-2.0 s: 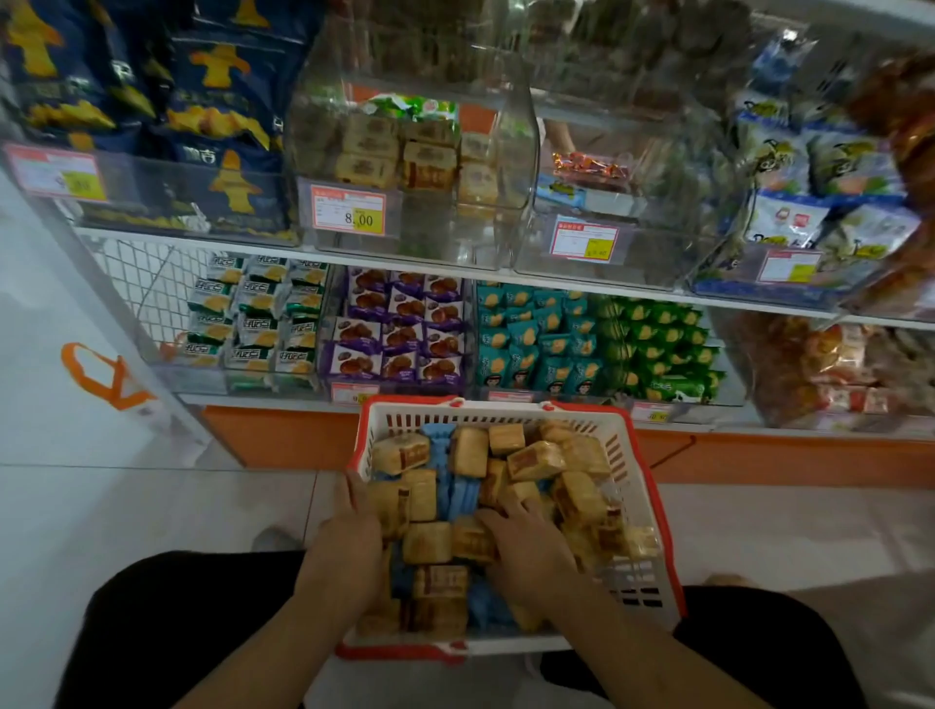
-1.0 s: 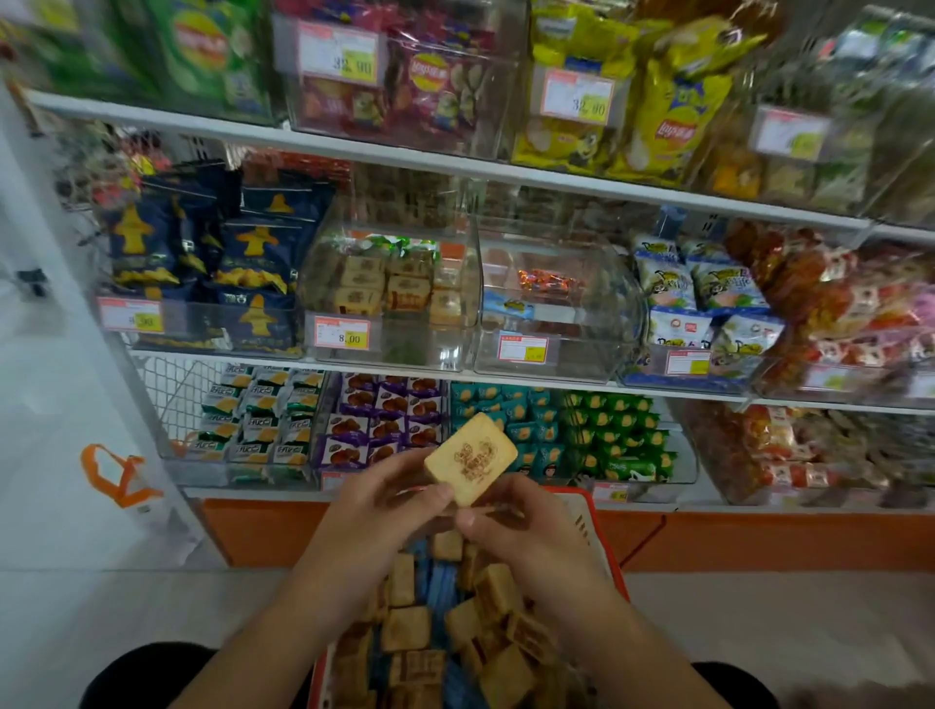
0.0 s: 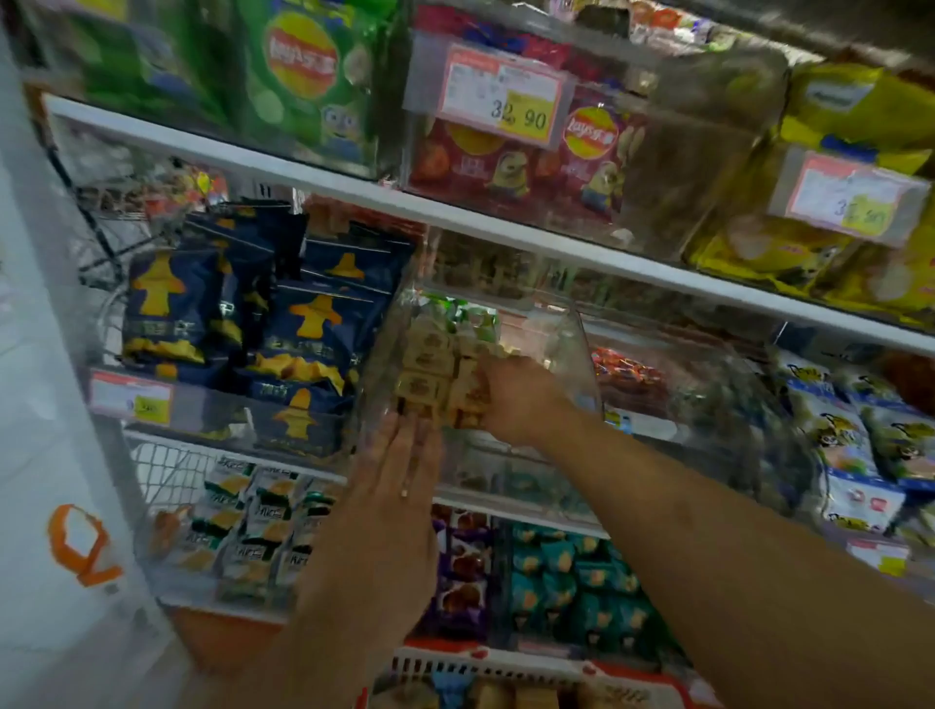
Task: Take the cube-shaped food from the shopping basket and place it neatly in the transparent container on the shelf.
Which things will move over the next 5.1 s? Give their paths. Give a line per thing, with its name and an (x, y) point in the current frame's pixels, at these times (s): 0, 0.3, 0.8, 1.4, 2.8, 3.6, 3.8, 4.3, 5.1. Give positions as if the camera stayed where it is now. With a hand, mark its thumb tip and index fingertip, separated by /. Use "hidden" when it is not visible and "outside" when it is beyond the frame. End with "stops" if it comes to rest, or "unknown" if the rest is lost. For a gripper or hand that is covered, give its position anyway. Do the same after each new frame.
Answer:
tan wrapped cube cake: (470, 392) (467, 401) (482, 416) stops
tan wrapped cube cake: outside outside outside outside outside outside outside (457, 391) (410, 418)
left hand: (440, 497)/(431, 408) (437, 516)/(424, 421) (439, 523)/(428, 417) outside outside outside outside/(580, 691) (413, 503)/(430, 409) (394, 524)/(418, 411)
right hand: (474, 410)/(482, 380) (491, 415)/(483, 393) (514, 414)/(512, 387) outside outside outside outside/(618, 695) (457, 413)/(475, 368) (447, 410)/(458, 420)

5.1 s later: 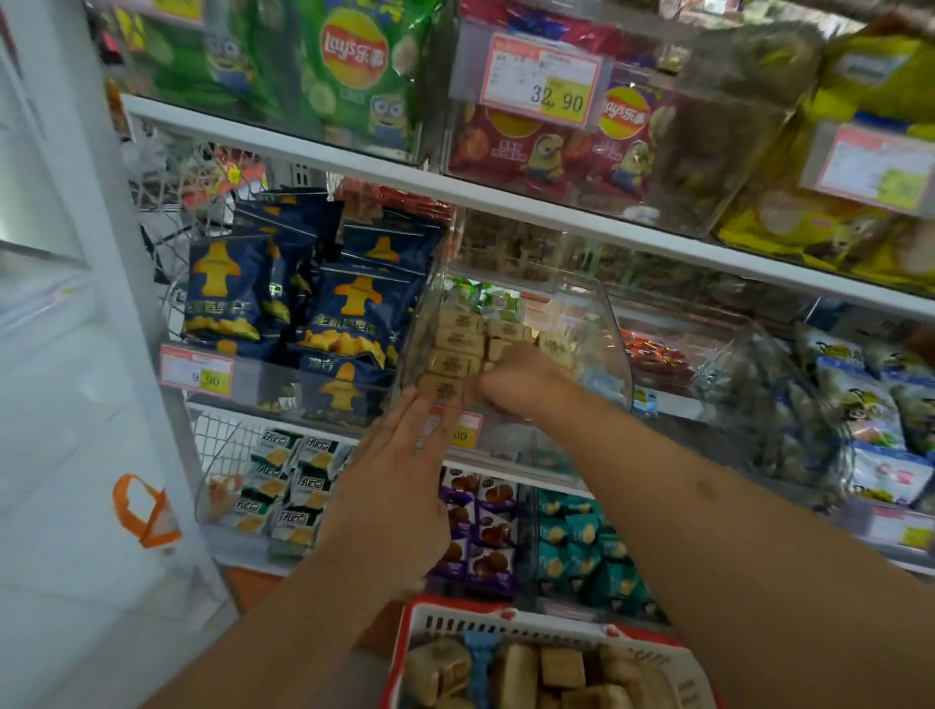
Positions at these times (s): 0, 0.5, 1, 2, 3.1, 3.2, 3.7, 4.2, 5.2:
tan wrapped cube cake: hidden outside outside outside (518, 376) (506, 388) (510, 426) stops
left hand: (433, 484)/(454, 381) outside/(402, 664) outside/(379, 698) outside (451, 441)/(460, 381) (445, 452)/(457, 391) (446, 465)/(461, 396) (445, 547)/(449, 456) outside/(376, 706)
right hand: (478, 383)/(489, 392) outside outside/(597, 674) outside (513, 382)/(535, 355) (505, 412)/(519, 383) (513, 412)/(507, 397) (548, 421)/(548, 415) outside

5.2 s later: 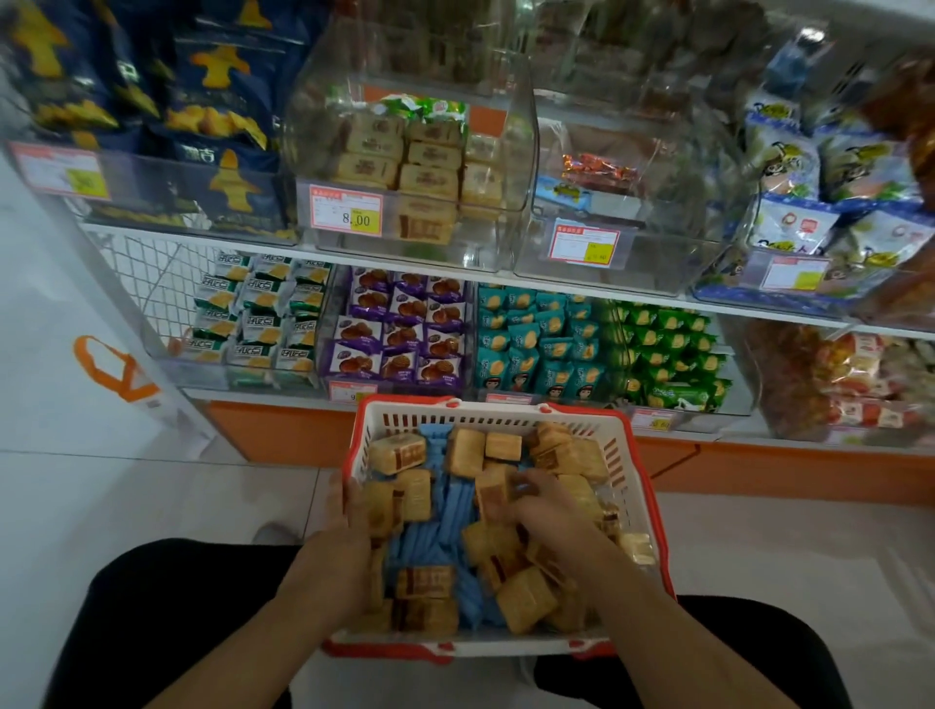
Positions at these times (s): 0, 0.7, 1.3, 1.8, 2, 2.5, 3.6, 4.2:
tan wrapped cube cake: (495, 491) (515, 367) (470, 129) (495, 205) (495, 209) (480, 236) stops
tan wrapped cube cake: (504, 446) (504, 446) (504, 446) (504, 446) (504, 446) (504, 446) (496, 446) (483, 404)
left hand: (363, 556)/(335, 470) (518, 403)/(520, 329) (499, 159)/(466, 163) (493, 201)/(495, 214) (470, 202)/(482, 216) (487, 170)/(501, 154) (372, 525)/(349, 433) (442, 381)/(457, 389)
right hand: (487, 511)/(499, 491) (524, 428)/(534, 334) (550, 207)/(552, 161) (532, 242)/(536, 190) (530, 243)/(537, 185) (547, 248)/(551, 174) (498, 451)/(520, 434) (510, 443)/(509, 374)

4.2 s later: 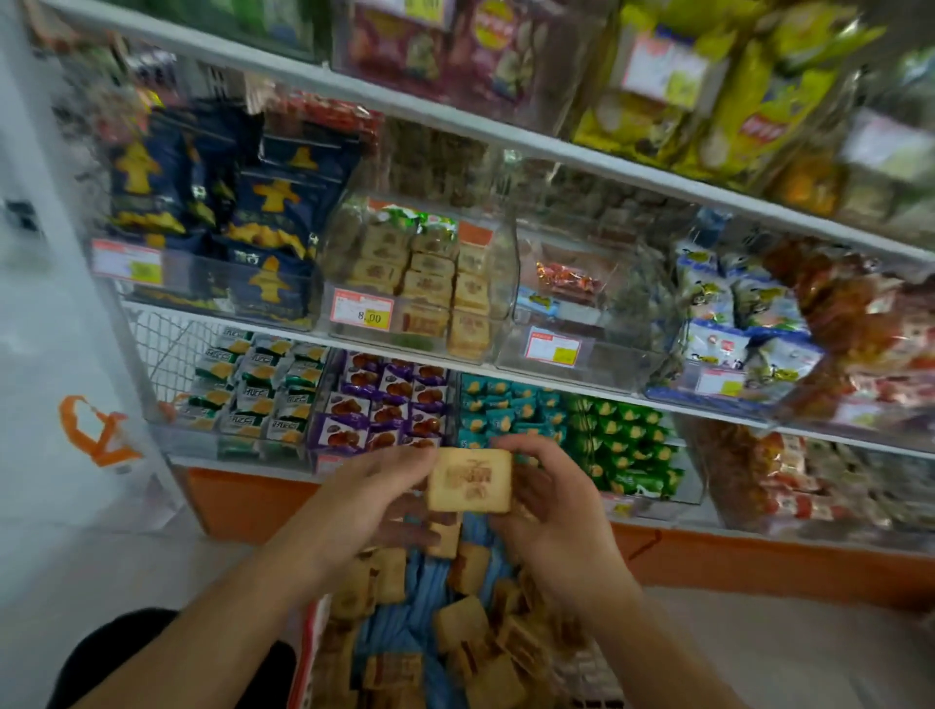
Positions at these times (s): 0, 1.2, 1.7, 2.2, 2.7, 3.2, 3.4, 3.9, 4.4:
tan wrapped cube cake: (469, 479) (410, 279) (365, 275) (369, 309) (359, 332) stops
tan wrapped cube cake: (460, 624) (460, 624) (460, 624) (460, 624) (460, 624) (452, 621) (449, 610) (441, 580) (489, 497)
left hand: (437, 458)/(447, 465) (385, 277)/(385, 258) (328, 299)/(340, 282) (327, 309)/(339, 285) (343, 413)/(353, 362) (347, 649)/(326, 545) (348, 653)/(329, 548) (368, 618)/(339, 538) (455, 437)/(476, 447)
right hand: (490, 516)/(492, 455) (427, 277)/(432, 257) (390, 290)/(372, 274) (392, 292)/(366, 296) (459, 347)/(448, 336) (442, 637)/(472, 590) (432, 611)/(474, 572) (443, 559)/(436, 565) (528, 474)/(477, 476)

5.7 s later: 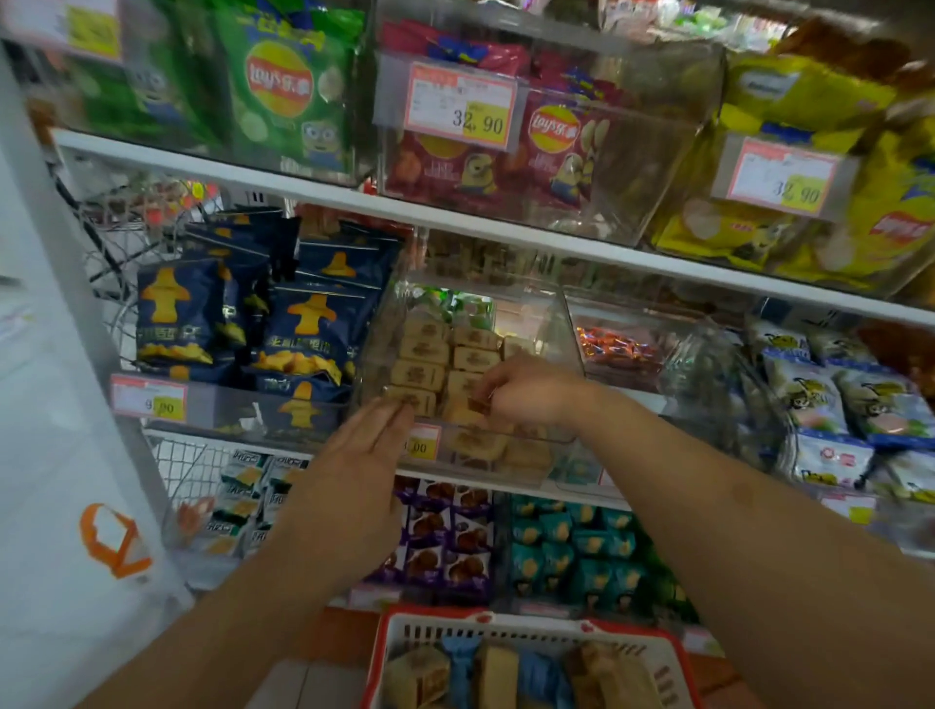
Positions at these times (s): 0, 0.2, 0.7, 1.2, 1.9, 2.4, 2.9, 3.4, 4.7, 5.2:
tan wrapped cube cake: outside outside outside outside outside outside (589, 686) (596, 614) (431, 321) (429, 321)
left hand: (400, 474)/(407, 383) (397, 477)/(409, 386) (396, 481)/(407, 388) (388, 500)/(401, 399) outside outside outside (583, 612)/(614, 651) (389, 452)/(410, 422) (418, 605)/(419, 531)
right hand: (496, 417)/(480, 407) (499, 415)/(476, 400) (460, 423)/(472, 418) (481, 408)/(494, 393) outside outside (668, 666)/(614, 676) outside/(646, 592) (448, 338)/(458, 317) (590, 566)/(578, 548)

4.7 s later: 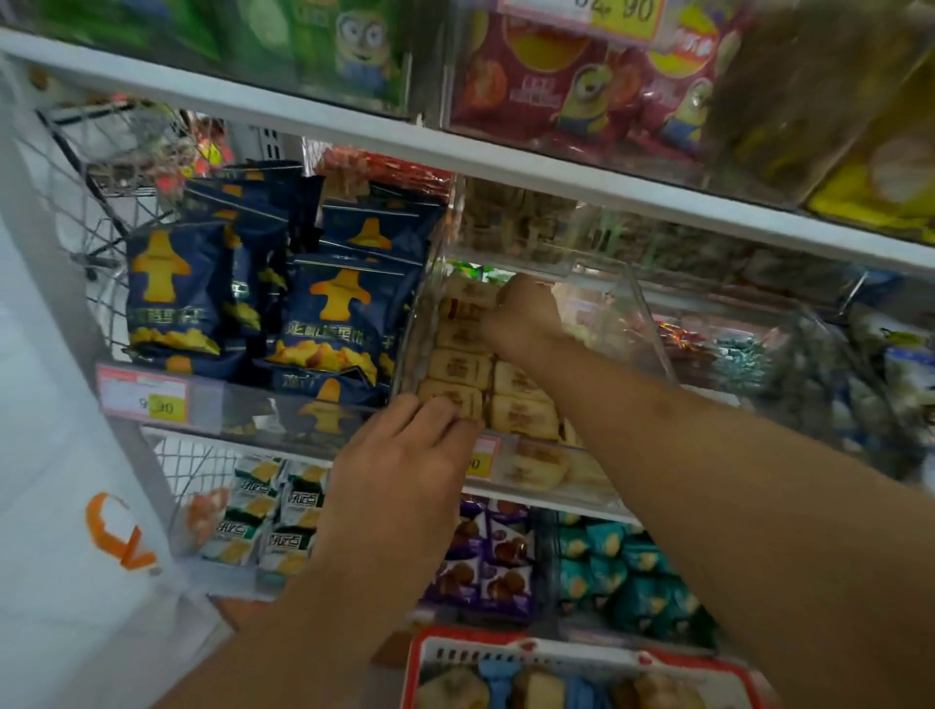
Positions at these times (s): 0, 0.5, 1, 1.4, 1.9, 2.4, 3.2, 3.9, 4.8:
tan wrapped cube cake: outside outside outside outside outside outside (707, 532) (518, 308) (532, 322)
left hand: (432, 468)/(459, 432) (472, 663)/(470, 567) outside outside outside outside (666, 574)/(633, 511) (482, 453)/(499, 432) (489, 471)/(498, 417)
right hand: (493, 325)/(503, 300) (687, 622)/(673, 601) outside outside outside outside (672, 564)/(689, 464) (543, 321)/(539, 296) (613, 440)/(602, 396)

